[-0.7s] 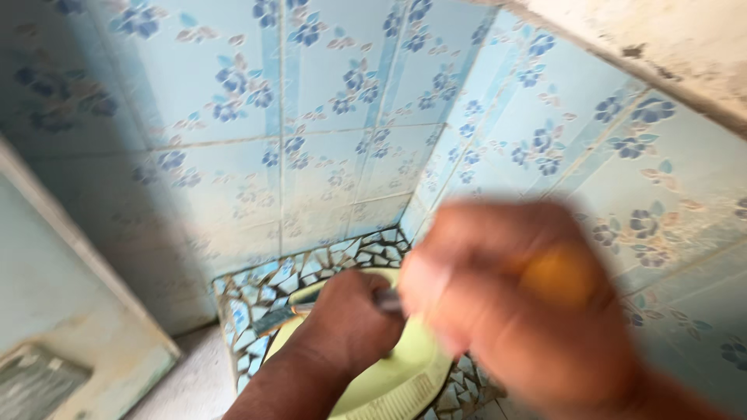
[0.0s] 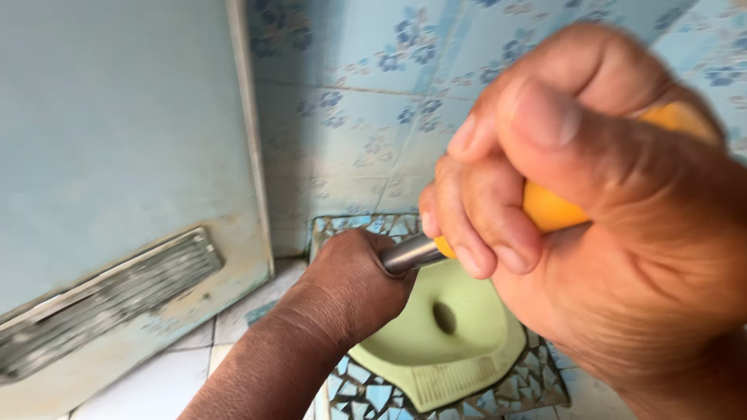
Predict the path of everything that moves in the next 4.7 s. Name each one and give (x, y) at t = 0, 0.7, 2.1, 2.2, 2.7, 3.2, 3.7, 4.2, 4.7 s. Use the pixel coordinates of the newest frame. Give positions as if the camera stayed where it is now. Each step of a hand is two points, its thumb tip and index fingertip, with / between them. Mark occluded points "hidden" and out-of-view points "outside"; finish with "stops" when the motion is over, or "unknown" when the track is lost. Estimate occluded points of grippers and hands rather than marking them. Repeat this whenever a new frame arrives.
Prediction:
long-handled scrub brush with orange grip: (403, 257) (297, 325) (337, 412) outside outside (500, 400) (550, 288) (529, 262) (557, 309)
left hand: (415, 264)/(401, 278) (314, 344)/(302, 339) outside outside outside (489, 406)/(475, 396) (536, 288)/(523, 281) (506, 283)/(477, 274) (513, 334)/(483, 336)
right hand: (533, 81)/(490, 148) (251, 327)/(277, 352) outside outside outside outside (677, 342)/(611, 289) (701, 226)/(664, 240) outside

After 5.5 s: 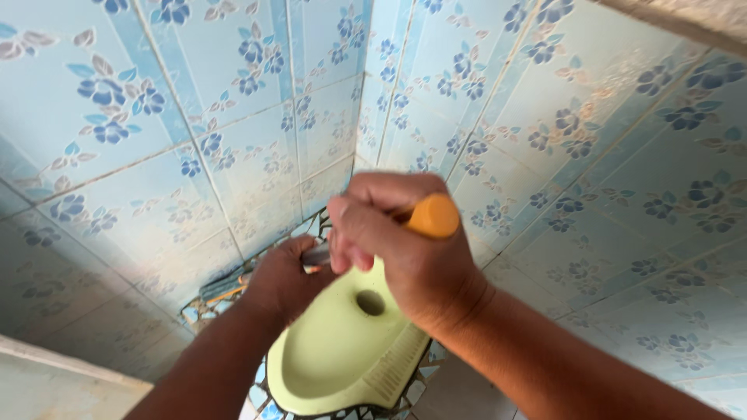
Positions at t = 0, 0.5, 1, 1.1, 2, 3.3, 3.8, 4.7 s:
long-handled scrub brush with orange grip: (317, 254) (344, 264) (345, 231) (316, 226) (283, 265) (308, 255) (353, 256) (273, 238)
left hand: (340, 270)/(329, 265) (363, 273)/(354, 280) (372, 246)/(356, 258) (344, 242)/(335, 246) (320, 270)/(312, 263) (332, 269)/(326, 269) (400, 264)/(369, 293) (321, 247)/(312, 252)
right hand: (340, 207)/(361, 252) (370, 194)/(385, 238) (373, 99)/(399, 157) (328, 135)/(357, 187) (285, 235)/(326, 275) (338, 188)/(335, 211) (445, 37)/(376, 118) (307, 154)/(320, 217)

